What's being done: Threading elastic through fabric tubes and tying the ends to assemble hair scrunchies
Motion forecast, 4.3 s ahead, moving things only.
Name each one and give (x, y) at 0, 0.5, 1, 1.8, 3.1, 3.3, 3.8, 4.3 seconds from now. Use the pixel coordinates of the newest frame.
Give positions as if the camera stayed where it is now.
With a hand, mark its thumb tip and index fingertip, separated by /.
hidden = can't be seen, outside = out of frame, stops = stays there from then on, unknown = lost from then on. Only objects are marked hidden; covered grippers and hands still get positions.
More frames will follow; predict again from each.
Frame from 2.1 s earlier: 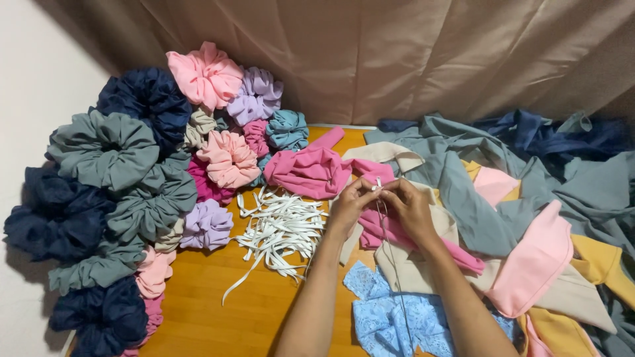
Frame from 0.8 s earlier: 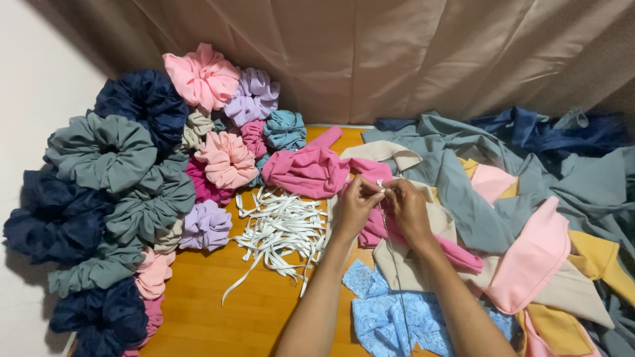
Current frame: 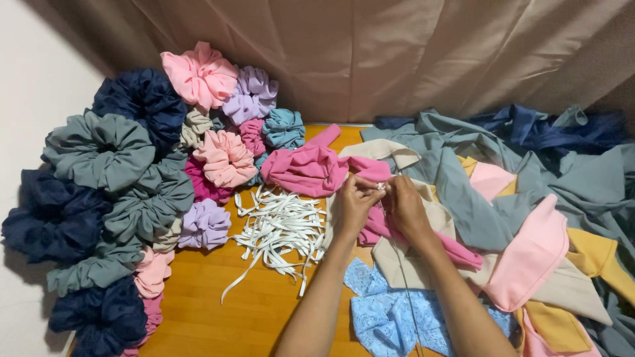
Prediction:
left hand: (386, 191)/(372, 183) (385, 197)/(374, 179) (384, 197)/(381, 185) (378, 194)/(375, 188) (377, 191)/(367, 170) (381, 193)/(379, 178) (380, 185)/(379, 181) (373, 189)/(370, 185)

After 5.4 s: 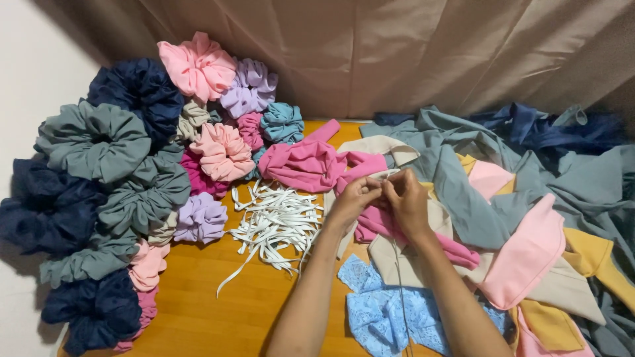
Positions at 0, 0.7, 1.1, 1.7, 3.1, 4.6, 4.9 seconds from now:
white elastic strip: (384, 178) (377, 179) (381, 186) (383, 185) (391, 179) (388, 155) (389, 159)
right hand: (384, 183)/(389, 180) (374, 188)/(375, 179) (384, 182)/(384, 182) (387, 184)/(384, 186) (403, 170)/(408, 163) (387, 134)/(390, 127) (389, 140)/(390, 133)

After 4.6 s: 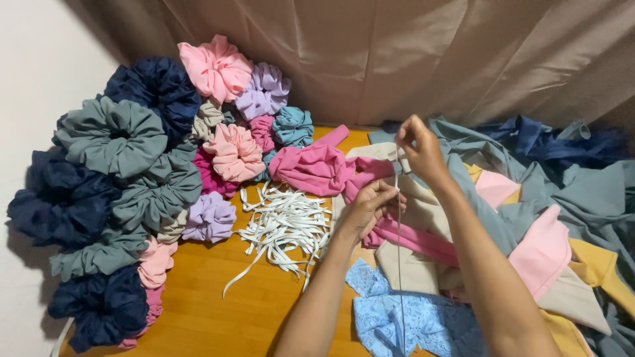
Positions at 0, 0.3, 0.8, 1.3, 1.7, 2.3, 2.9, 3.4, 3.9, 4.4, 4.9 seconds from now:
white elastic strip: (398, 162) (398, 166) (394, 180) (393, 178) (392, 178) (393, 178) (394, 175) (386, 174) (391, 182) (391, 178) (384, 192)
thin metal threading rod: (400, 270) (397, 272) (393, 275) (393, 276) (386, 276) (389, 274) (389, 268) (382, 266) (383, 265) (382, 232) (406, 239)
left hand: (397, 192)/(395, 192) (395, 190)/(394, 192) (394, 190)/(392, 189) (394, 190)/(389, 188) (393, 189)/(390, 185) (396, 188)/(395, 185) (397, 190)/(395, 194) (386, 183)/(382, 183) (384, 188)/(384, 185) (380, 180)/(382, 177) (367, 167)/(368, 160)
right hand: (396, 141)/(400, 135) (398, 148)/(400, 140) (393, 195)/(396, 195) (395, 188)/(393, 186) (396, 185)/(396, 184) (384, 183)/(384, 182) (387, 154)/(390, 159) (401, 167)/(400, 156) (395, 181)/(397, 179) (406, 186)/(404, 181) (401, 239)/(398, 231)

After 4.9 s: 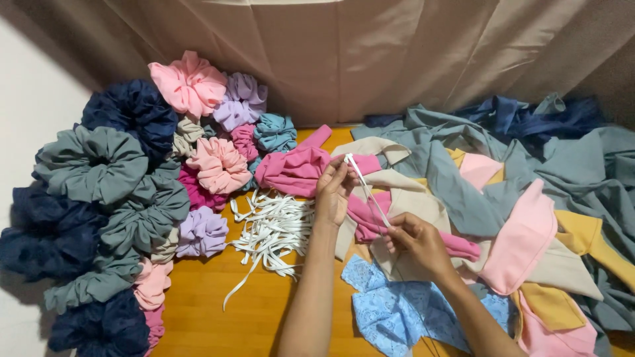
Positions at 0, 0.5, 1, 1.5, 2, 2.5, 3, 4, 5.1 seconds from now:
white elastic strip: (365, 186) (366, 200) (363, 202) (378, 195) (487, 175) (447, 236) (440, 239) (447, 242) hidden
thin metal threading rod: (392, 230) (386, 228) (383, 236) (398, 222) (496, 195) (457, 241) (450, 243) (455, 247) hidden
long bright pink fabric tube: (313, 171) (313, 171) (313, 171) (313, 171) (339, 168) (331, 165) (333, 163) (336, 164) (382, 181)
left hand: (345, 163)/(346, 156) (330, 162)/(328, 152) (331, 160)/(329, 151) (339, 157)/(334, 143) (427, 228)/(425, 229) (356, 195)/(356, 193) (376, 202)/(375, 201) (383, 207)/(383, 206) (393, 200)/(400, 176)
right hand: (387, 231)/(384, 223) (408, 256)/(411, 262) (403, 264)/(403, 274) (426, 254)/(422, 260) (528, 249)/(523, 254) (512, 268)/(506, 286) (503, 267)/(498, 285) (512, 272)/(509, 288) (483, 253)/(472, 256)

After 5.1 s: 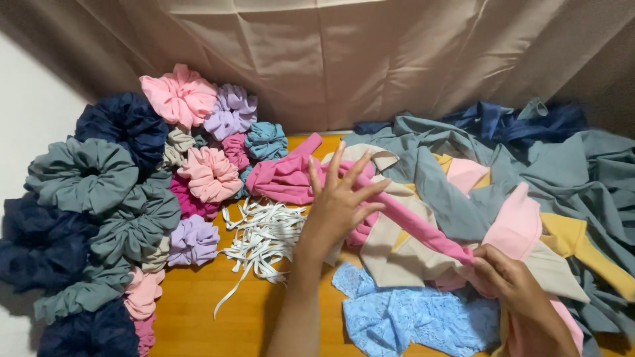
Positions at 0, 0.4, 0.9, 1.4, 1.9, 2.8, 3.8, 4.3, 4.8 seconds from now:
long bright pink fabric tube: (369, 190) (357, 185) (356, 191) (358, 192) (360, 186) (363, 190) (388, 213) (373, 198) (387, 218)
left hand: (384, 208)/(389, 184) (414, 222)/(413, 230) (443, 234)/(466, 202) (422, 235)/(418, 240) (421, 217)/(448, 195) (460, 252)/(480, 234) (406, 204)/(415, 176) (428, 246)/(436, 249) (389, 207)/(393, 172)
right hand: (476, 260)/(465, 263) (465, 259)/(455, 258) (464, 265)/(455, 257) (459, 263)/(451, 261) (468, 264)/(456, 260) (464, 266)/(458, 259) (465, 268)/(457, 262) (456, 268)/(449, 260) (460, 271)/(453, 268)

